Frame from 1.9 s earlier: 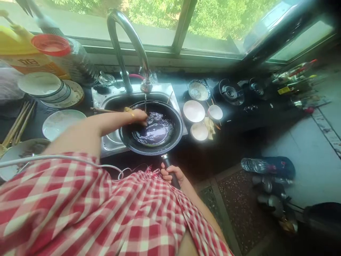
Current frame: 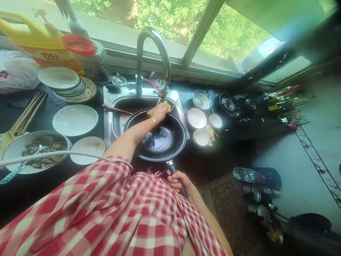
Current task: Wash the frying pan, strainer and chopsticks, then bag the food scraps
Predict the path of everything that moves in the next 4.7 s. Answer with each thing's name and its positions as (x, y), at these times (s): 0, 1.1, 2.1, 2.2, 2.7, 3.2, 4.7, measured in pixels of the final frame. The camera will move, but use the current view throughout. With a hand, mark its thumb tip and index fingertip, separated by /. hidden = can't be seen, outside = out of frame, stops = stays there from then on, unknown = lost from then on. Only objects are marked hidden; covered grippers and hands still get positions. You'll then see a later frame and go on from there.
black frying pan: (156, 135) (164, 131) (170, 131) (169, 131) (166, 128) (163, 128) (217, 101)
yellow dishcloth: (161, 110) (162, 111) (155, 112) (160, 118) (170, 139) (166, 126) (144, 132)
left hand: (164, 111)/(168, 107) (165, 119)/(166, 114) (160, 115)/(161, 115) (160, 119)/(164, 118) (166, 140)/(169, 139) (162, 129)/(165, 129) (146, 130)/(148, 128)
right hand: (173, 177)/(170, 173) (172, 172)/(170, 170) (173, 172)/(172, 170) (174, 173)/(172, 170) (172, 170)/(170, 168) (170, 168)/(170, 165) (221, 141)/(219, 138)

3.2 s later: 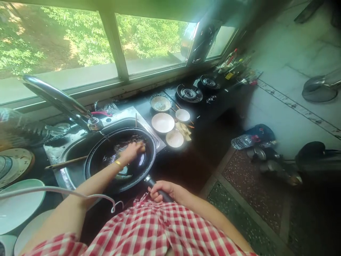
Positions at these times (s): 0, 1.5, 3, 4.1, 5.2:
black frying pan: (120, 161) (153, 110) (192, 86) stops
yellow dishcloth: (140, 147) (122, 165) (116, 167) (127, 165) (113, 137)
metal ladle with wooden handle: (74, 161) (74, 161) (85, 159) (133, 155) (138, 154)
left hand: (137, 152)/(141, 149) (122, 163)/(125, 158) (91, 149)/(93, 150) (127, 167)/(123, 165) (111, 134)/(111, 134)
right hand: (153, 195)/(153, 190) (183, 141)/(183, 138) (205, 114)/(206, 112) (155, 165)/(157, 162) (165, 161)/(164, 159)

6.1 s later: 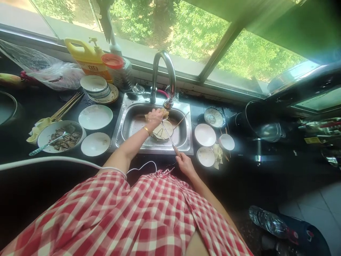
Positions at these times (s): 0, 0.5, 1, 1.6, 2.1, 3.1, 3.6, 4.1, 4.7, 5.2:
yellow dishcloth: (161, 114) (159, 117) (156, 120) (160, 126) (138, 115) (162, 115) (159, 118) (154, 111) (150, 109) (166, 125)
metal ladle with wooden handle: (170, 138) (168, 134) (169, 133) (167, 132) (171, 138) (168, 137) (167, 139) (166, 137) (171, 135) (164, 125)
left hand: (165, 117)/(165, 116) (158, 118)/(160, 111) (159, 122)/(160, 123) (160, 127)/(162, 129) (149, 116)/(149, 116) (161, 118)/(165, 114) (160, 117)/(162, 115) (159, 113)/(160, 110) (151, 110)/(151, 107) (164, 124)/(167, 126)
right hand: (177, 156)/(177, 159) (176, 148)/(176, 151) (175, 147)/(175, 149) (171, 141)/(172, 143) (177, 153)/(178, 152) (172, 149)/(171, 148) (170, 152)/(169, 151) (170, 151)/(169, 150) (173, 149)/(173, 147) (166, 131)/(167, 134)

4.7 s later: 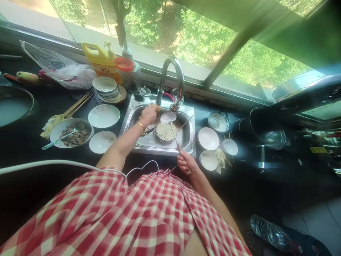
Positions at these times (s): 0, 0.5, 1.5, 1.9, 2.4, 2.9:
yellow dishcloth: (156, 110) (171, 127) (169, 123) (163, 120) (155, 118) (165, 120)
metal ladle with wooden handle: (175, 137) (169, 127) (172, 132) (171, 139) (169, 146) (172, 141)
left hand: (157, 111)/(157, 109) (169, 126)/(172, 128) (165, 127)/(170, 125) (161, 124)/(162, 121) (159, 120)/(161, 119) (165, 123)/(168, 119)
right hand: (178, 150)/(177, 149) (171, 133)/(172, 136) (175, 141)/(171, 140) (175, 152)/(174, 151) (173, 159)/(171, 158) (174, 156)/(174, 153)

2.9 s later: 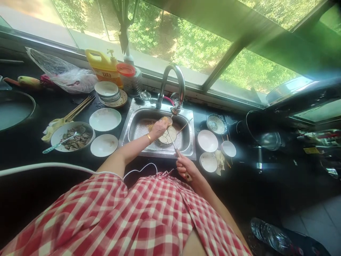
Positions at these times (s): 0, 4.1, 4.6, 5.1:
yellow dishcloth: (165, 122) hidden (156, 138) (156, 138)
metal ladle with wooden handle: (173, 143) hidden (266, 140) (266, 140)
right hand: (176, 157)/(175, 155) (175, 116)/(165, 113) (183, 118)/(174, 114) (175, 121)/(174, 113)

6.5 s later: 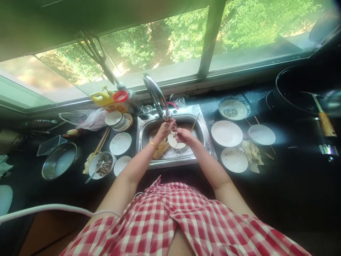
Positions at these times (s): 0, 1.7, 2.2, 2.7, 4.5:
wire strainer rack: (177, 139) (172, 132) (175, 131) (173, 130) (179, 126)
left hand: (174, 122)/(175, 124) (170, 120)/(172, 125) (175, 118)/(180, 117) (169, 116)/(179, 118) (182, 131)/(182, 124)
right hand: (176, 129)/(173, 132) (174, 132)/(172, 122) (180, 122)/(177, 117) (168, 119)/(166, 114) (185, 119)/(173, 118)

